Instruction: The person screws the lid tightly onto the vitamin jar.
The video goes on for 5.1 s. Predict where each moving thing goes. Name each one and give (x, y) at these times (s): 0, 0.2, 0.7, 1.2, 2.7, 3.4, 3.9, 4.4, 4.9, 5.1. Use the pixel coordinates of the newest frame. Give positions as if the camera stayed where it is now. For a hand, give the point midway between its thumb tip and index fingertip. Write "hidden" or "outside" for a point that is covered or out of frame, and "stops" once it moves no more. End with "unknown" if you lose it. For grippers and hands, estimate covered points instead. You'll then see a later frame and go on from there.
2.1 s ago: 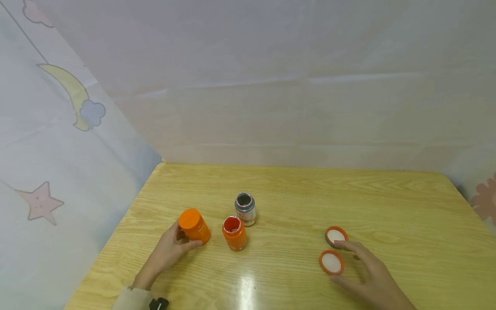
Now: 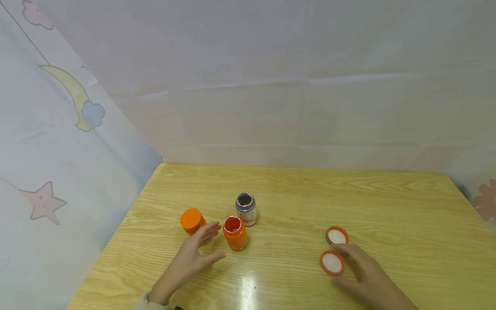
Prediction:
orange vitamin jar: (235, 233) (235, 233) (235, 233) (235, 233) (240, 247) (254, 261) (260, 269) (264, 275) stops
orange lid with white liner: (332, 263) (332, 263) (332, 263) (332, 263) (332, 270) (329, 275) (329, 277) (328, 280) (331, 278) (332, 278)
left hand: (227, 239) (231, 236) (240, 234) (243, 235) (250, 251) (264, 268) (270, 275) (273, 281) stops
right hand: (336, 266) (335, 267) (335, 266) (336, 267) (333, 271) (331, 276) (328, 277) (327, 277) (330, 277) (332, 277)

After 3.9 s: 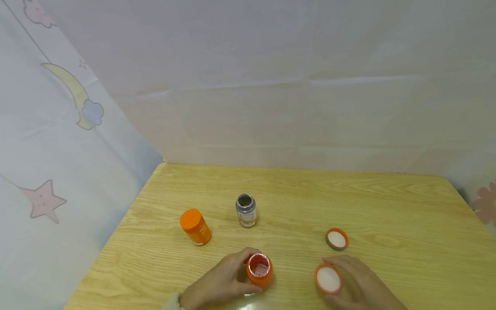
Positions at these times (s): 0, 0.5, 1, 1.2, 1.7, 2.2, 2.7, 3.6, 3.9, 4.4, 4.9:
orange vitamin jar: (260, 270) (263, 276) (264, 277) (264, 277) (268, 282) (271, 285) (271, 287) (274, 287) (276, 288) (279, 289) (281, 291)
orange lid with white liner: (329, 279) (328, 281) (331, 280) (332, 280) (332, 282) (327, 284) (325, 282) (322, 278) (316, 277) (307, 278) (300, 281)
left hand: (270, 277) (273, 283) (274, 284) (274, 284) (277, 290) (280, 293) (281, 294) (283, 294) (285, 294) (288, 296) (292, 295)
right hand: (328, 278) (327, 279) (330, 278) (332, 279) (333, 280) (325, 283) (326, 282) (323, 280) (317, 279) (308, 280) (300, 283)

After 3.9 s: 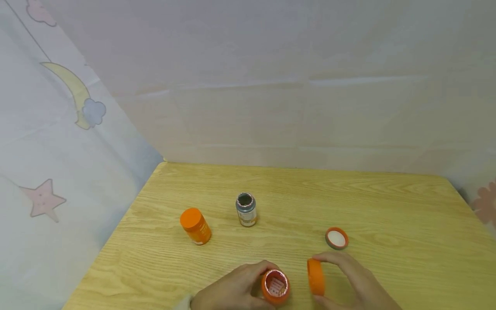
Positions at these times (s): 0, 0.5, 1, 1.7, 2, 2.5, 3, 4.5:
orange vitamin jar: (276, 287) (279, 289) (280, 290) (282, 293) stops
orange lid with white liner: (316, 276) (307, 277) (300, 280) (289, 284) (287, 285) stops
right hand: (317, 278) (308, 279) (300, 282) (288, 287) (285, 288) (283, 288) (286, 286) (290, 289)

